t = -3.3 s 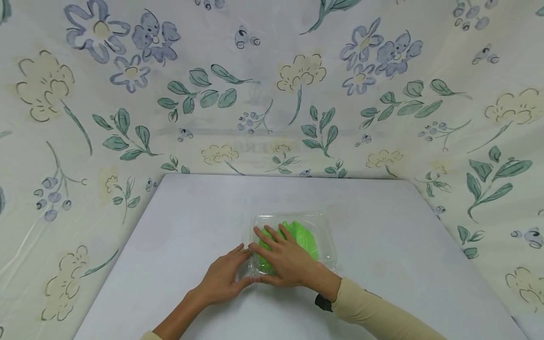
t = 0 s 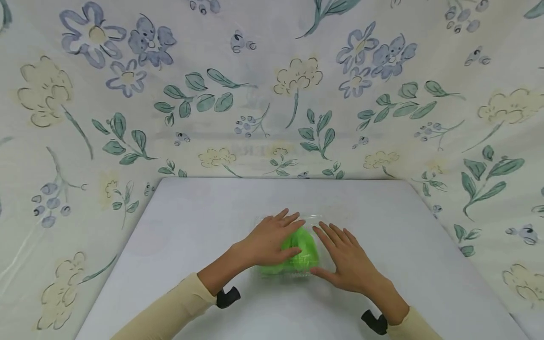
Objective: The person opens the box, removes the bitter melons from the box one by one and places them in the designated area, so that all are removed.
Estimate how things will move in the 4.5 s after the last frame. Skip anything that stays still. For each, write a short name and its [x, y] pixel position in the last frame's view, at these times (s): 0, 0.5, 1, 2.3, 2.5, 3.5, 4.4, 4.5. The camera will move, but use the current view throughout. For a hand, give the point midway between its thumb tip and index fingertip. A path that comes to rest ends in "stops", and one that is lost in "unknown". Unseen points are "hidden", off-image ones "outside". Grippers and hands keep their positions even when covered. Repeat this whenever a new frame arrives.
left hand: [297, 236] [323, 250] unknown
right hand: [306, 249] [323, 260] [324, 259] [325, 259] [325, 259] [324, 260] [329, 261] [329, 261]

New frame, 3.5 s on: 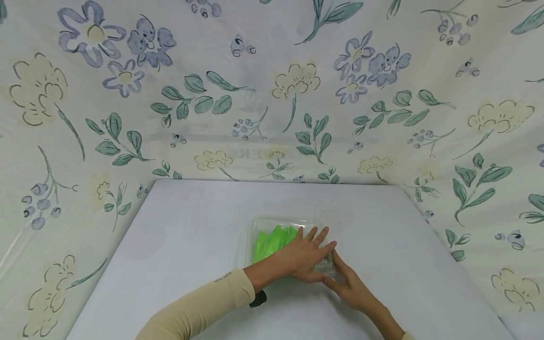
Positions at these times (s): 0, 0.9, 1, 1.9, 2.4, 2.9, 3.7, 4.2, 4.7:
right hand: [322, 263] [326, 264] [326, 264] [324, 263] [326, 260] [330, 258] [324, 262] [323, 257] [323, 252]

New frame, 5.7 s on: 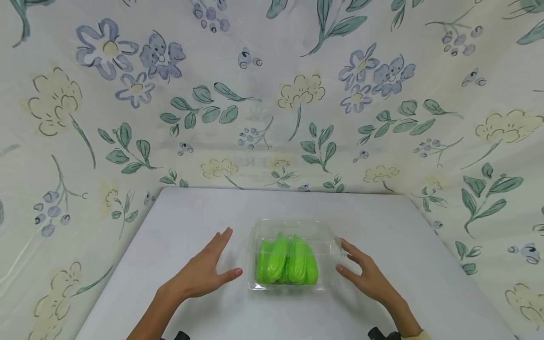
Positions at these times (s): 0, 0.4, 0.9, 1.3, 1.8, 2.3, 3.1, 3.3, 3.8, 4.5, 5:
clear plastic clamshell box: [293, 255] [294, 254] [294, 251] [293, 249] [293, 245] stops
left hand: [231, 248] [243, 266] [246, 272] [246, 272] unknown
right hand: [331, 252] [330, 245] [327, 238] [327, 228] [324, 220] [322, 218] [319, 212] [318, 212] [316, 213] stops

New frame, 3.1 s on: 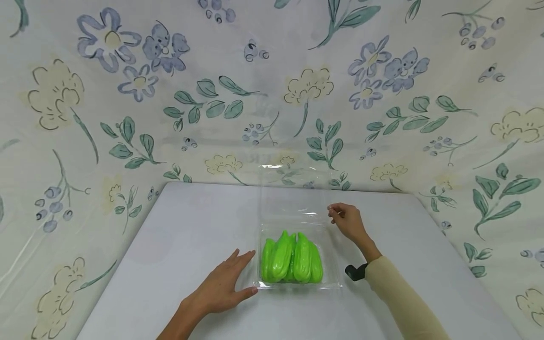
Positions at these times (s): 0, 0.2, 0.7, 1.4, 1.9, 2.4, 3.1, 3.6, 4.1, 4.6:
right hand: [324, 211] [323, 211] [322, 212] [320, 216] [321, 215] [326, 208] [320, 212] [308, 235] [296, 256] [291, 260]

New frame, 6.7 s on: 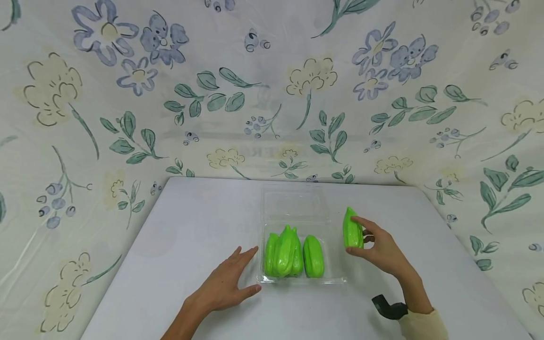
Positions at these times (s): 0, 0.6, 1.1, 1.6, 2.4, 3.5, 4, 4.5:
green bitter melon: [353, 231] [355, 247] stops
right hand: [343, 234] [344, 250] [340, 255] [338, 254] [343, 242] [305, 239] [277, 252] [276, 256]

